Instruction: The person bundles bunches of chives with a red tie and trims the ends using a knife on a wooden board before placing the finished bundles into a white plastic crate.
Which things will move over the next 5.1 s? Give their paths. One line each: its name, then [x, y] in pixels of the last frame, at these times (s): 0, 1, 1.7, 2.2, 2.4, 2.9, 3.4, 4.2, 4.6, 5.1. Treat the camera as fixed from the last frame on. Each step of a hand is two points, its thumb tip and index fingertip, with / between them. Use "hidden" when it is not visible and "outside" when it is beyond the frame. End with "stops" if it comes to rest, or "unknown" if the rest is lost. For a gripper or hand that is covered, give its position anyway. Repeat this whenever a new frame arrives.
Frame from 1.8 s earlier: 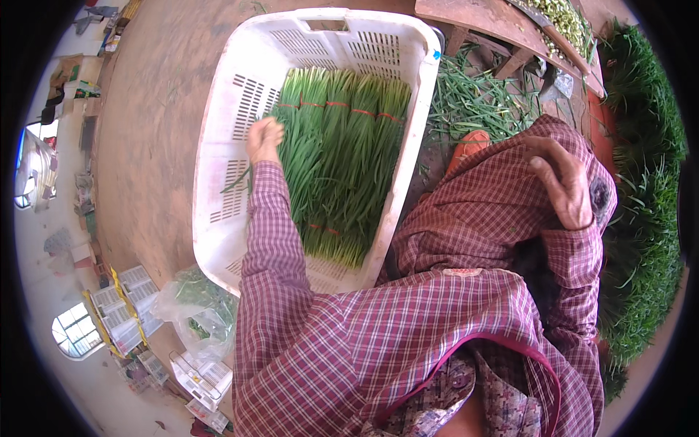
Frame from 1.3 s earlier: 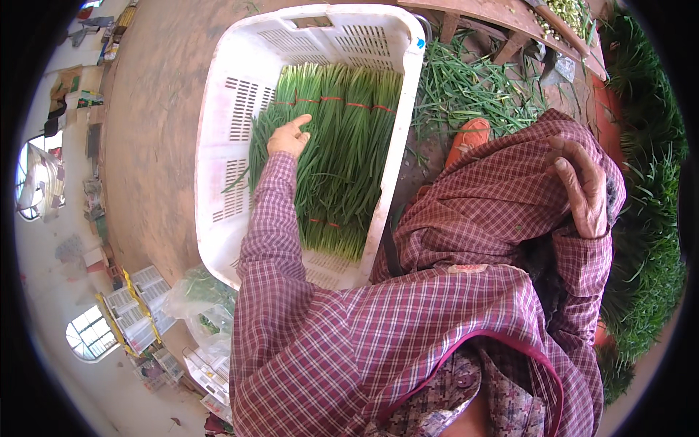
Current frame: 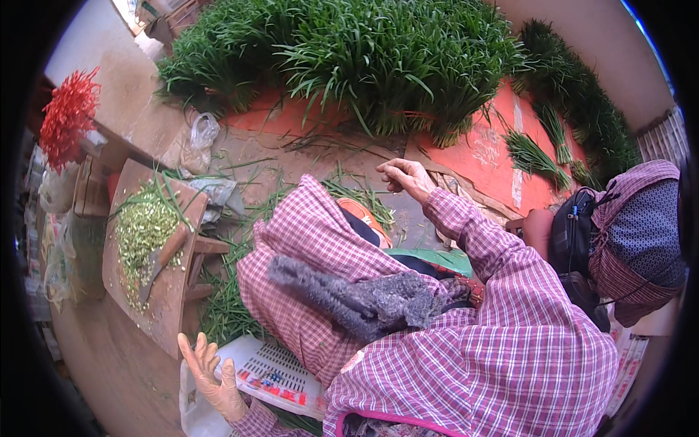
bundle of chives with red tie: hidden [390, 103] [130, 188] [128, 421] [135, 372] [156, 348] [161, 352] [164, 351] [159, 360] [165, 361]
knife with wooden handle: [159, 264] [159, 264] [159, 264] [159, 264] [159, 257] [138, 278] [157, 289] [148, 280] [145, 256] [147, 280]
left hand: [231, 359]/[180, 337] [196, 307]/[188, 299] [156, 347]/[131, 335] [130, 422]/[111, 400] [148, 361]/[119, 348] [172, 311]/[118, 306] [170, 307]/[130, 302] [169, 302]/[134, 296] [166, 307]/[116, 304] [189, 347]/[194, 326]
right hand: [386, 167]/[378, 170] [395, 100]/[399, 95] [158, 143]/[138, 168] [149, 301]/[142, 290] [169, 260]/[159, 247] [160, 284]/[160, 270] [185, 291]/[179, 280] [168, 283]/[165, 271] [154, 252]/[143, 240] [171, 334]/[140, 335]

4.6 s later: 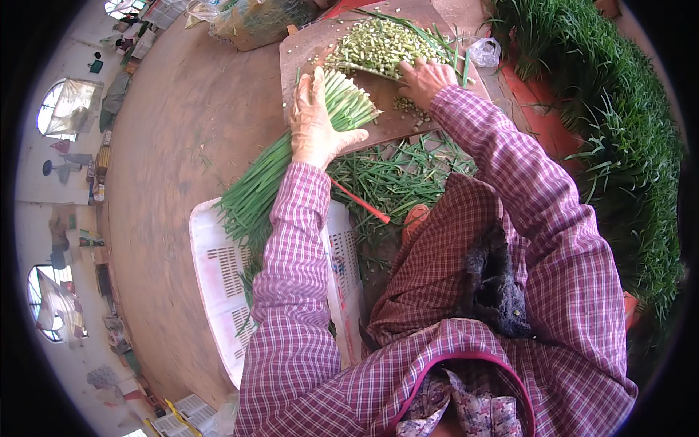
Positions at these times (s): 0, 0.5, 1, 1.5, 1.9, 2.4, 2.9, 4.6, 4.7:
bundle of chives with red tie: [289, 153] [288, 158] [283, 169] [286, 210] [294, 209] [303, 204] [312, 201] [360, 180] [361, 180]
knife with wooden handle: [399, 79] [397, 99] [397, 99] [397, 99] hidden hidden hidden hidden hidden
left hand: [359, 129]/[315, 70] [353, 185]/[359, 169] [293, 199]/[293, 171] [292, 242]/[272, 217] [303, 250]/[272, 221] [323, 247]/[284, 215] [337, 242]/[299, 214] [386, 219]/[360, 201] [386, 220]/[360, 202]
right hand: [402, 85]/[403, 66] [329, 149]/[296, 115] [335, 232]/[338, 165] [314, 206]/[323, 135] [359, 166]/[362, 138] [343, 147]/[345, 140] [364, 175]/[375, 148] [375, 162]/[393, 132] [374, 161]/[391, 135]

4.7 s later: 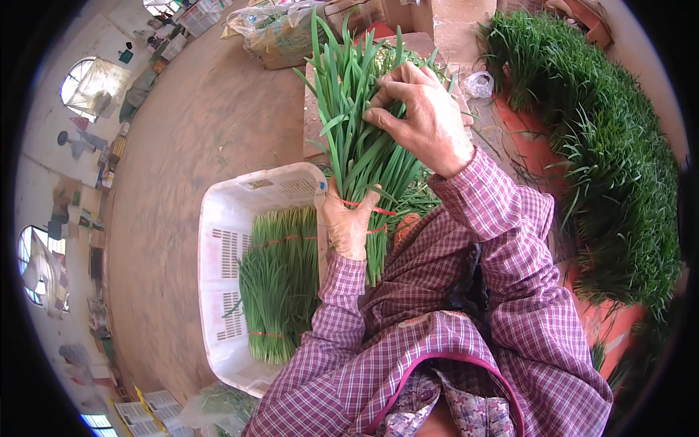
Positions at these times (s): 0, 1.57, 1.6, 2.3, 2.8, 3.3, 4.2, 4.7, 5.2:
bundle of chives with red tie: [360, 153] [376, 145] [377, 145] [378, 144] [369, 147] stops
right hand: [369, 115]/[380, 102] [413, 120]/[416, 110] [411, 125]/[413, 115] [395, 145]/[410, 129] [392, 148]/[402, 142] [397, 144]/[397, 136] [415, 127]/[423, 123] [388, 161]/[384, 144] [387, 158]/[388, 144]

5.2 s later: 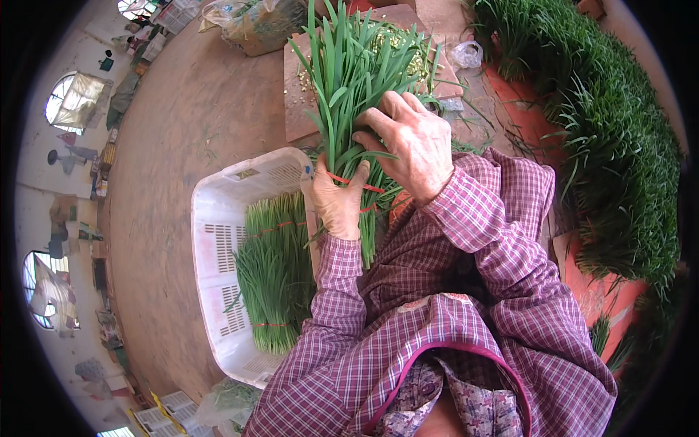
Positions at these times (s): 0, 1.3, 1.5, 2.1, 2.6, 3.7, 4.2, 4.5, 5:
bundle of chives with red tie: [352, 129] [348, 137] [348, 138] [346, 135] [343, 136] [329, 148] [328, 150] [352, 156] [352, 161]
left hand: [366, 163]/[343, 149] [365, 171]/[341, 150] [366, 170]/[343, 150] [363, 168]/[341, 151] [355, 166]/[337, 147] [303, 163]/[315, 152] [315, 183]/[303, 154] [355, 192]/[334, 160] [344, 181]/[335, 161]
right hand: [367, 137]/[366, 122] [351, 152]/[351, 132] [348, 155]/[350, 132] [347, 155]/[361, 143] [344, 160]/[347, 154] [355, 120]/[357, 106] [400, 97]/[416, 81] [345, 153]/[336, 140] [344, 160]/[335, 145]

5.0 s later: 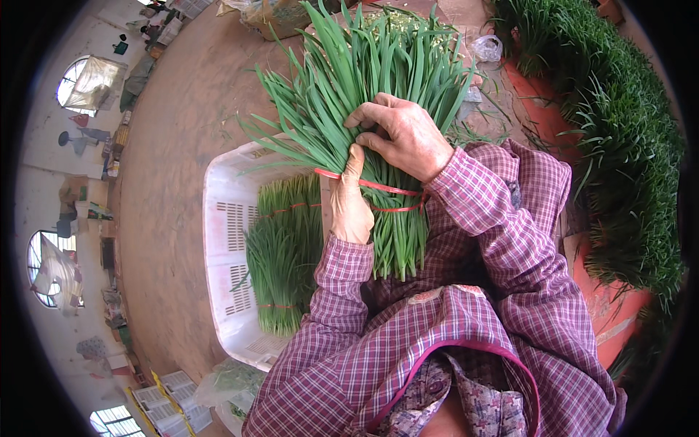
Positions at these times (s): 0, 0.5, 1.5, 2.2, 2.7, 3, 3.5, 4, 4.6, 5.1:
bundle of chives with red tie: [371, 140] [368, 134] [386, 110] [346, 124] [348, 125] [343, 125] [341, 128] [335, 121] [327, 129] [282, 121]
left hand: [362, 158]/[354, 139] [374, 159]/[345, 136] [314, 139]/[359, 135] [347, 155]/[349, 133] [349, 152]/[349, 134] [358, 156]/[352, 132] [362, 158]/[352, 131] [359, 159]/[350, 134] [339, 148]/[338, 132] [276, 121]/[281, 109]
right hand: [364, 137]/[356, 122] [350, 112]/[345, 105] [425, 128]/[383, 131] [374, 96]/[375, 77] [432, 34]/[419, 38] [387, 114]/[390, 98] [365, 130]/[373, 117] [358, 135]/[367, 126] [350, 181]/[357, 174] [393, 175]/[397, 166]

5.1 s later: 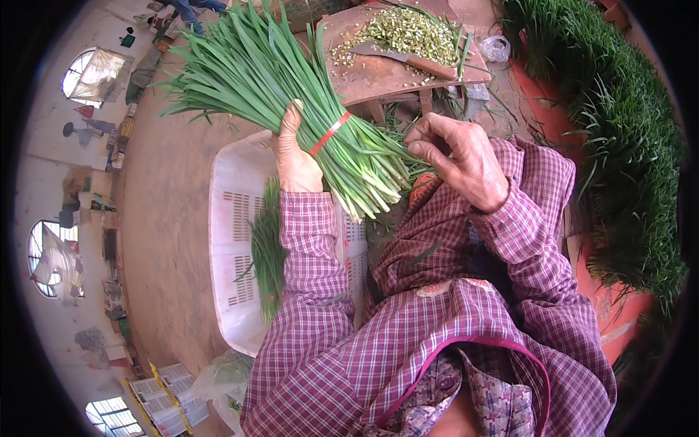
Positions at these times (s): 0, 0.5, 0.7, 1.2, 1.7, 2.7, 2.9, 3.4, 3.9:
bundle of chives with red tie: [297, 107] [296, 105] [274, 105] [253, 107] [263, 105] [336, 90] [342, 90] [356, 93] [356, 107]
left hand: [292, 106]/[296, 96] [287, 105]/[293, 97] [260, 103]/[272, 95] [240, 102]/[257, 92] [258, 102]/[275, 94] [355, 131]/[345, 113] [363, 134]/[352, 116] [362, 129]/[354, 110] [339, 134]/[336, 121]
right hand: [408, 159]/[410, 151] [373, 159]/[378, 154] [413, 210]/[413, 208] [364, 146]/[360, 133] [358, 141]/[359, 131] [342, 31]/[342, 26] [376, 6]/[367, 11] [368, 81]/[396, 35] [392, 60]/[397, 46]

